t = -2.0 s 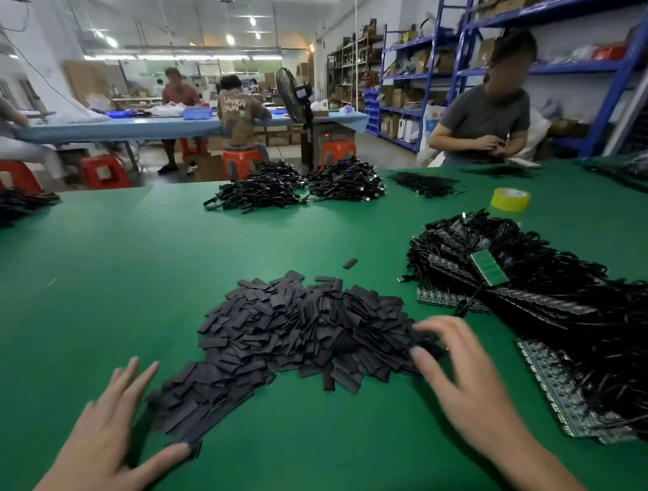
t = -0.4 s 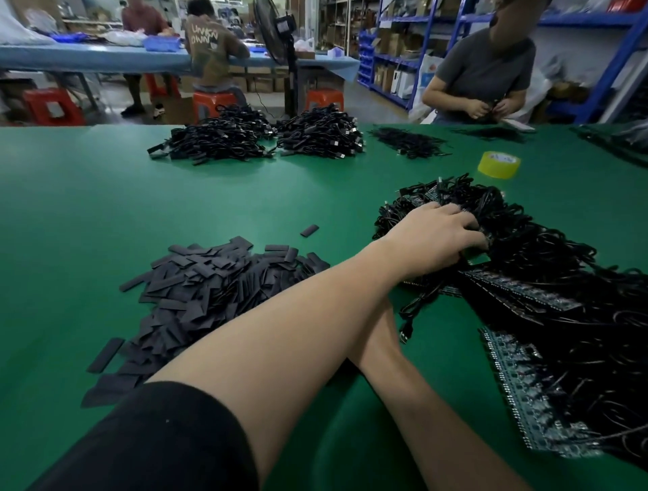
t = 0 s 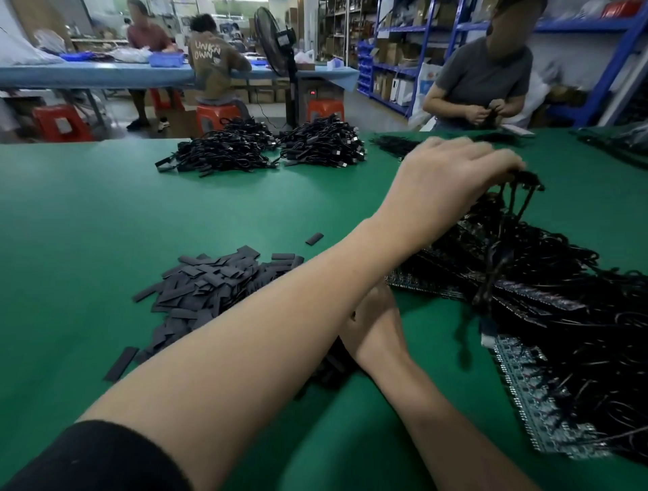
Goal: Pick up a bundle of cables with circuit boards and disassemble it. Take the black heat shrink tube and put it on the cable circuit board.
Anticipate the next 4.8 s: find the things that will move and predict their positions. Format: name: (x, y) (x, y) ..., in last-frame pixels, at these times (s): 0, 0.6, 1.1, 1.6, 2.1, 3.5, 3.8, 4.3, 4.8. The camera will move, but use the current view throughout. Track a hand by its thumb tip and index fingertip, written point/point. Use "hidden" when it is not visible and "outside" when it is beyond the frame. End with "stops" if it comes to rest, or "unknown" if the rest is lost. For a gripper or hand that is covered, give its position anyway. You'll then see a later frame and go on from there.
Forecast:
circuit board panel with black cables: (438, 290) (294, 422) (263, 385) (258, 384) (250, 397) (306, 400) (287, 437) stops
black cable with small circuit board: hidden hidden hidden hidden hidden (220, 379) (232, 381) (264, 316) (281, 350)

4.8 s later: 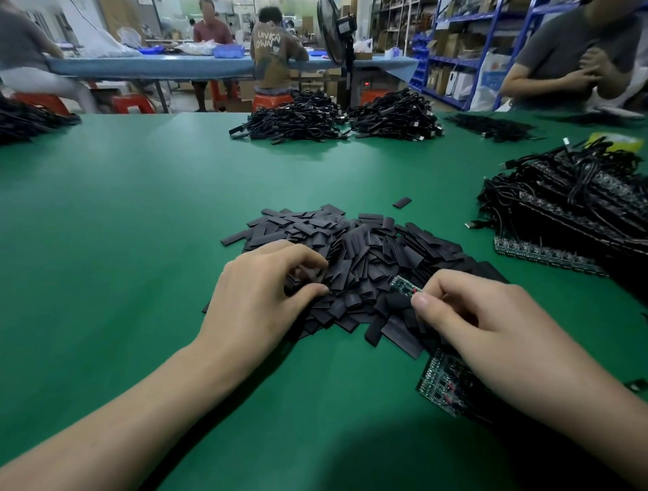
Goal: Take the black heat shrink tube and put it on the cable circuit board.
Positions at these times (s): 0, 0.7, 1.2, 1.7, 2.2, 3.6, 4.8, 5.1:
black cable with small circuit board: (413, 292) (443, 288) (426, 285) (412, 311) (411, 319) (397, 319) (384, 312) (388, 313)
black heat shrink tube: hidden (405, 313) (387, 322) (382, 311) (382, 319) (378, 320) (379, 292) (383, 295)
left hand: (329, 289)/(327, 266) (372, 298)/(372, 280) (392, 331)/(388, 300) (379, 320)/(376, 301) (384, 332)/(383, 303) (382, 327)/(382, 304) (391, 320)/(369, 254) (388, 320)/(370, 267)
right hand: (414, 297)/(427, 321) (414, 309)/(405, 309) (425, 293)/(413, 314) (428, 308)/(427, 334) (415, 308)/(423, 351) (409, 330)/(405, 328) (402, 331)/(388, 329) (402, 328)/(389, 316)

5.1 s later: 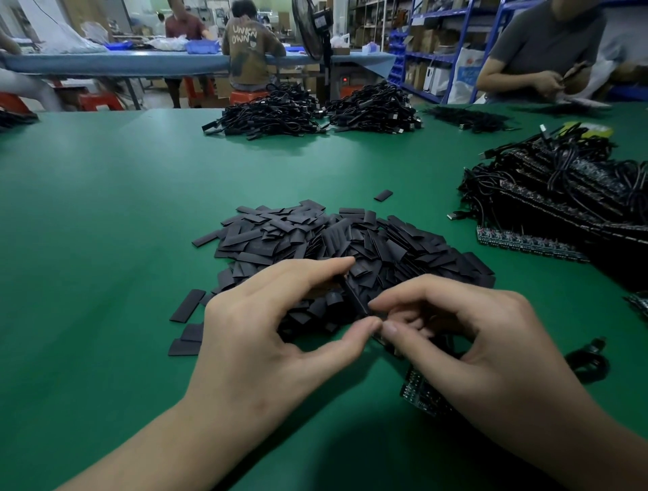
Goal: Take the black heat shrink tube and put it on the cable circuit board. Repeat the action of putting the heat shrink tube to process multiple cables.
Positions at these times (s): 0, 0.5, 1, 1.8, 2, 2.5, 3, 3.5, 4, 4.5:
circuit board panel with black cables: (423, 392) (423, 392) (423, 392) (423, 392) (423, 392) (423, 392) (423, 392) (423, 392) (428, 387) (398, 306)
black cable with small circuit board: (368, 312) (369, 307) (359, 320) (355, 289) (364, 292) (380, 139) (338, 175) stops
black heat shrink tube: (355, 295) (356, 291) (350, 301) (320, 258) (308, 257) (334, 137) (294, 176) stops
left hand: (370, 319)/(349, 263) (357, 313)/(352, 253) (347, 318)/(356, 277) (343, 281)/(321, 223) (337, 272)/(313, 222) (345, 302)/(336, 261) (346, 301)/(341, 267) (350, 305)/(344, 266) (344, 300)/(340, 290) (360, 299)/(368, 323)
right hand: (386, 327)/(372, 315) (389, 322)/(375, 319) (375, 333)/(363, 329) (379, 341)/(380, 327) (382, 328)/(382, 321) (389, 135)/(382, 148) (345, 162)/(348, 163) (371, 206)/(373, 214) (400, 392)/(466, 351) (393, 301)/(399, 286)

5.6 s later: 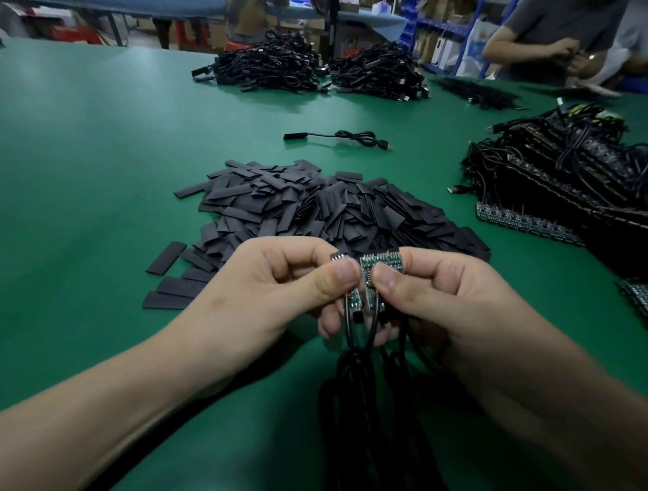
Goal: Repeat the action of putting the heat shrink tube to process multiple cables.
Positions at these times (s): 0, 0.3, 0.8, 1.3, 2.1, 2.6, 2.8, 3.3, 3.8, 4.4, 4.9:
circuit board panel with black cables: (382, 283) (391, 301) (378, 341) (366, 336) stops
black cable with small circuit board: (349, 299) (304, 253) (353, 252) (396, 260) (410, 251) (407, 270) (397, 249) (397, 273) (398, 274) (392, 284) (391, 295)
black heat shrink tube: hidden hidden hidden hidden (350, 250) (363, 294) (352, 270) (347, 267) (351, 268) (352, 278) (365, 295)
left hand: (365, 266)/(354, 295) (297, 189)/(315, 220) (334, 203)/(347, 225) (300, 237)/(289, 216) (339, 250)/(344, 240) (378, 310)/(374, 276) (365, 288)/(358, 255) (359, 288)/(349, 264) (357, 283)/(352, 264) (362, 293)/(360, 264) (378, 306)/(382, 274)
right hand: (376, 276)/(351, 288) (370, 306)/(367, 300) (356, 286)/(343, 305) (398, 258)/(416, 252) (379, 264)/(388, 256) (380, 286)/(376, 295) (404, 259)/(388, 285) (419, 266)/(412, 307) (418, 266)/(411, 309) (403, 280)/(403, 316) (398, 298)/(375, 318)

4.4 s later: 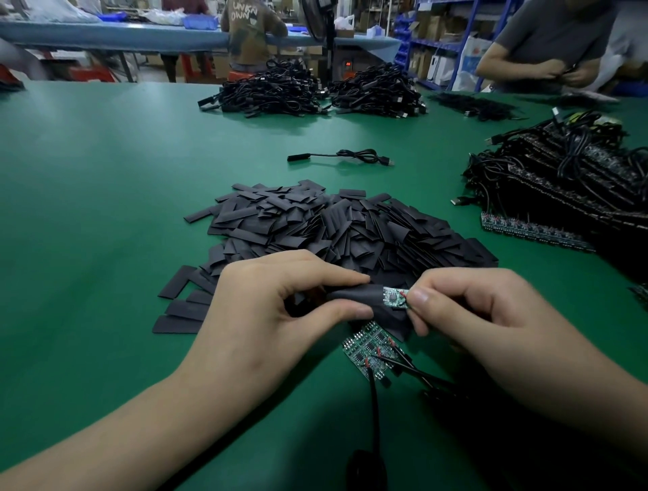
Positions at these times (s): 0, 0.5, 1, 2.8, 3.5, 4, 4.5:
black cable with small circuit board: (400, 299) (399, 309) (395, 294) hidden hidden hidden (386, 306)
black heat shrink tube: (359, 295) (373, 310) (359, 293) hidden hidden hidden (373, 289)
left hand: (370, 308)/(367, 280) (387, 322)/(390, 289) (376, 303)/(378, 276) unknown
right hand: (410, 294)/(413, 330) (406, 312)/(385, 334) (407, 302)/(404, 301) unknown

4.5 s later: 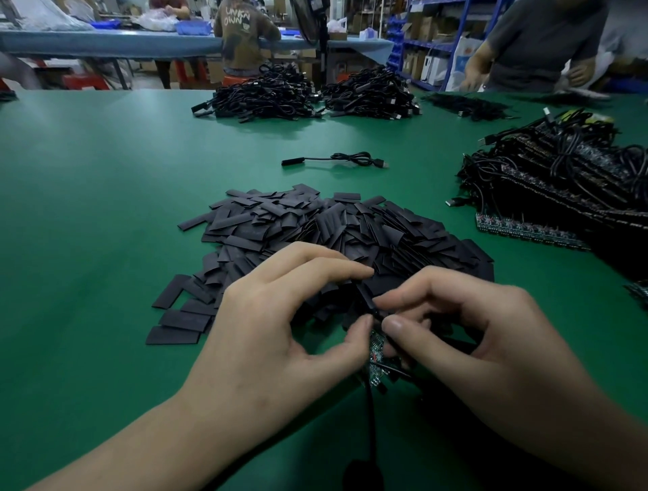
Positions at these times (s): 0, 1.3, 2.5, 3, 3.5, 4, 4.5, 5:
circuit board panel with black cables: (381, 362) (381, 362) (367, 308) (373, 303) (373, 331) (356, 356) stops
black cable with small circuit board: (379, 314) (374, 294) (329, 162) stops
black cable with small circuit board: hidden hidden hidden hidden (334, 305) (472, 210) (395, 293) (396, 293)
black heat shrink tube: (366, 297) (324, 265) (290, 162) stops
left hand: (365, 318)/(370, 276) (357, 282)/(332, 232) (392, 342)/(361, 295) (372, 326)/(366, 310) (347, 286)/(343, 273) (286, 241)/(299, 227) (299, 275)/(301, 263) (292, 268)/(298, 260)
right hand: (378, 326)/(379, 318) (385, 318)/(386, 291) (366, 265)/(376, 291) (374, 313)/(361, 317) (366, 332)/(357, 324) (493, 198)/(459, 241) (402, 302)/(406, 317) (403, 298)/(411, 326)

